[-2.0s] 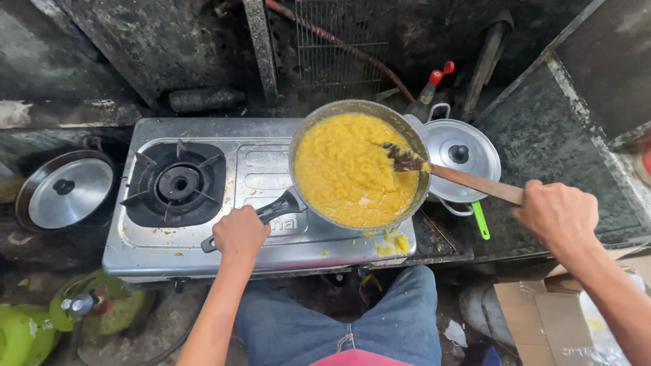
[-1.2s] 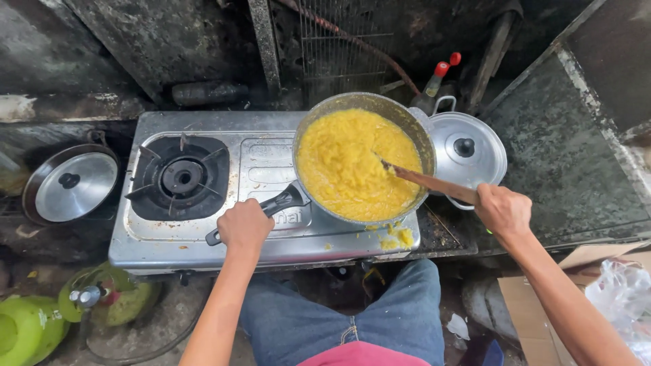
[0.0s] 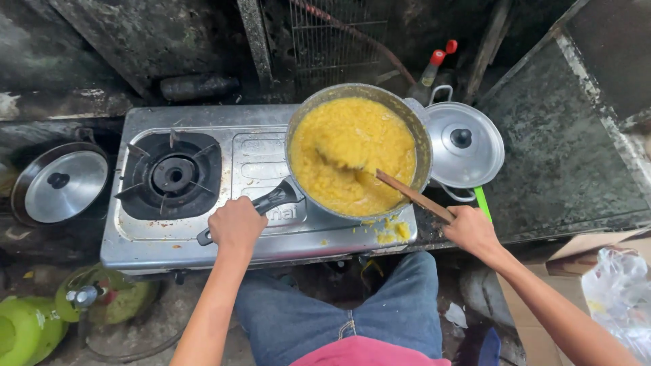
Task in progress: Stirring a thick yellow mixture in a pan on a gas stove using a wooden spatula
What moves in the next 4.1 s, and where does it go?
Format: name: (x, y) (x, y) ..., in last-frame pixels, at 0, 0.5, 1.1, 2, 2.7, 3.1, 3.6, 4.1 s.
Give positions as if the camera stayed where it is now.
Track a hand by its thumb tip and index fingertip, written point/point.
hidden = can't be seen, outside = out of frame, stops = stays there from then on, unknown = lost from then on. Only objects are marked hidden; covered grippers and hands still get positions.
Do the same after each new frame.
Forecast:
wooden spatula: (405, 190) (421, 164) (471, 179) (417, 169) (451, 170) (448, 195) (387, 203) (401, 191)
right hand: (447, 227)/(449, 228) (453, 234)/(475, 235) (563, 201)/(583, 222) (457, 202)/(466, 203) (492, 206)/(512, 230) (490, 213)/(543, 210) (412, 232)/(432, 245) (437, 217)/(443, 253)

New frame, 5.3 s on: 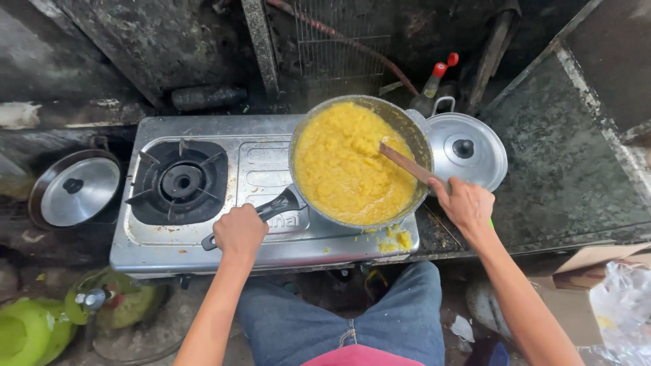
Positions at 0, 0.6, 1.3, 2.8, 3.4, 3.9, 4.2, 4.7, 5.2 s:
wooden spatula: (409, 166) (410, 186) (419, 164) (423, 159) (479, 189) (432, 165) (429, 176) (463, 190) (420, 175)
right hand: (433, 182)/(453, 195) (454, 205)/(490, 219) (447, 178)/(471, 190) (449, 182)/(479, 189) (526, 229)/(569, 247) (453, 185)/(488, 191) (459, 200)/(484, 202) (492, 215)/(535, 238) (441, 200)/(475, 195)

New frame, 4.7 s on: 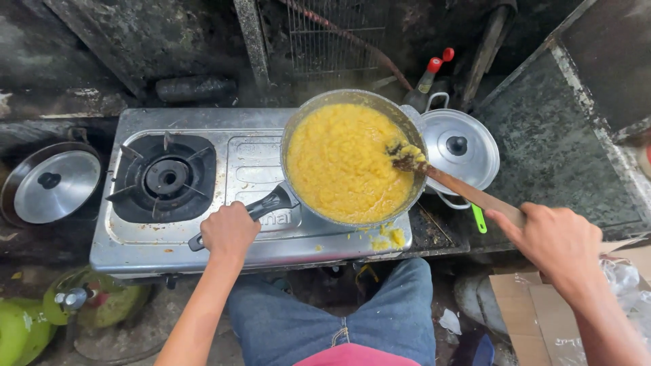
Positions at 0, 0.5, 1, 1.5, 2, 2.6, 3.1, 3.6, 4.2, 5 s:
wooden spatula: (460, 187) (415, 172) (445, 192) (446, 192) (398, 203) (413, 191) (446, 198) (408, 183) (429, 186) (407, 193)
right hand: (489, 213)/(531, 236) (437, 197)/(470, 192) (489, 220)/(525, 221) (479, 205)/(513, 198) (425, 231)/(436, 241) (454, 229)/(449, 260) (470, 221)/(517, 235) (429, 207)/(447, 206) (467, 221)/(505, 228) (431, 217)/(443, 207)

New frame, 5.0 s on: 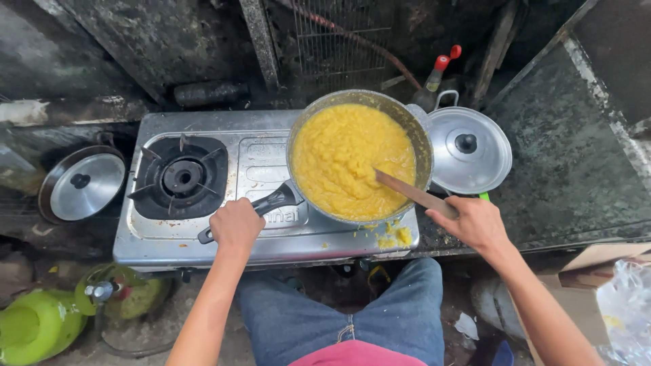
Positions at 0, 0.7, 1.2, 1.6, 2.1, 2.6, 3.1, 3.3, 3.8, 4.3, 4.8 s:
wooden spatula: (410, 191) (440, 187) (418, 214) (377, 203) (394, 211) (380, 206) (416, 204) (397, 199) (415, 209) (388, 193) (396, 207)
right hand: (434, 215)/(447, 205) (489, 218)/(524, 219) (447, 238)/(472, 231) (410, 240)/(413, 243) (436, 251)/(423, 245) (393, 240)/(399, 227) (447, 234)/(465, 204) (414, 233)/(424, 202) (457, 260)/(460, 230) (407, 226)/(417, 206) (419, 246)/(429, 218)

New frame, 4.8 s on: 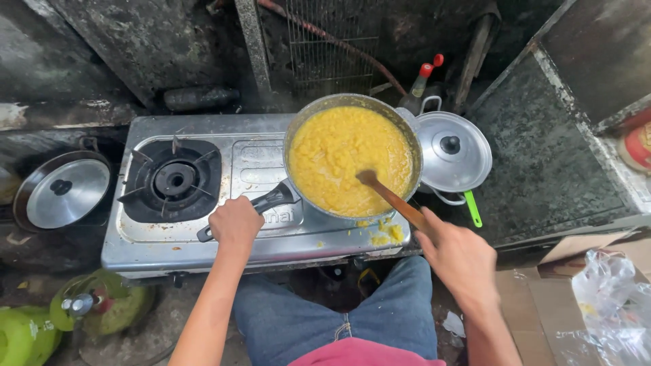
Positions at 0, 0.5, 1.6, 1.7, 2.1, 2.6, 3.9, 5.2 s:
wooden spatula: (395, 200) (402, 188) (370, 178) (373, 193) (391, 219) (401, 204) (396, 182) (395, 177)
right hand: (419, 235)/(426, 209) (424, 220)/(434, 191) (382, 204)/(380, 191) (387, 223)/(382, 208) (414, 256)/(412, 242) (427, 236)/(435, 227) (419, 207)/(421, 203) (417, 197)/(434, 199)

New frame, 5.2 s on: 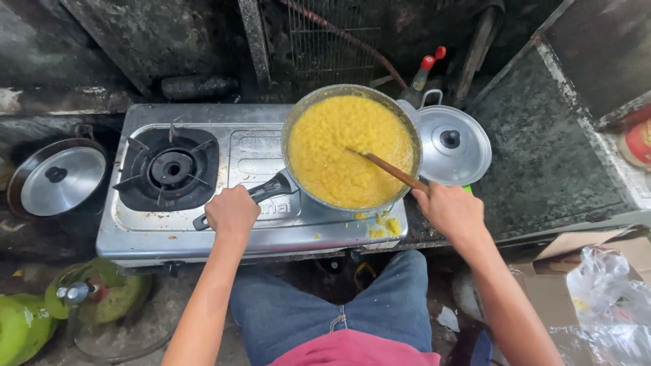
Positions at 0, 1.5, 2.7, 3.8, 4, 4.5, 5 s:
wooden spatula: (394, 171) (381, 194) (373, 163) (407, 168) (417, 206) (381, 160) (376, 218)
right hand: (415, 191)/(432, 194) (411, 212)/(411, 201) (389, 183)/(399, 183) (424, 187)/(438, 189) (439, 231)/(446, 221) (399, 179)/(415, 179) (399, 249)/(406, 229)

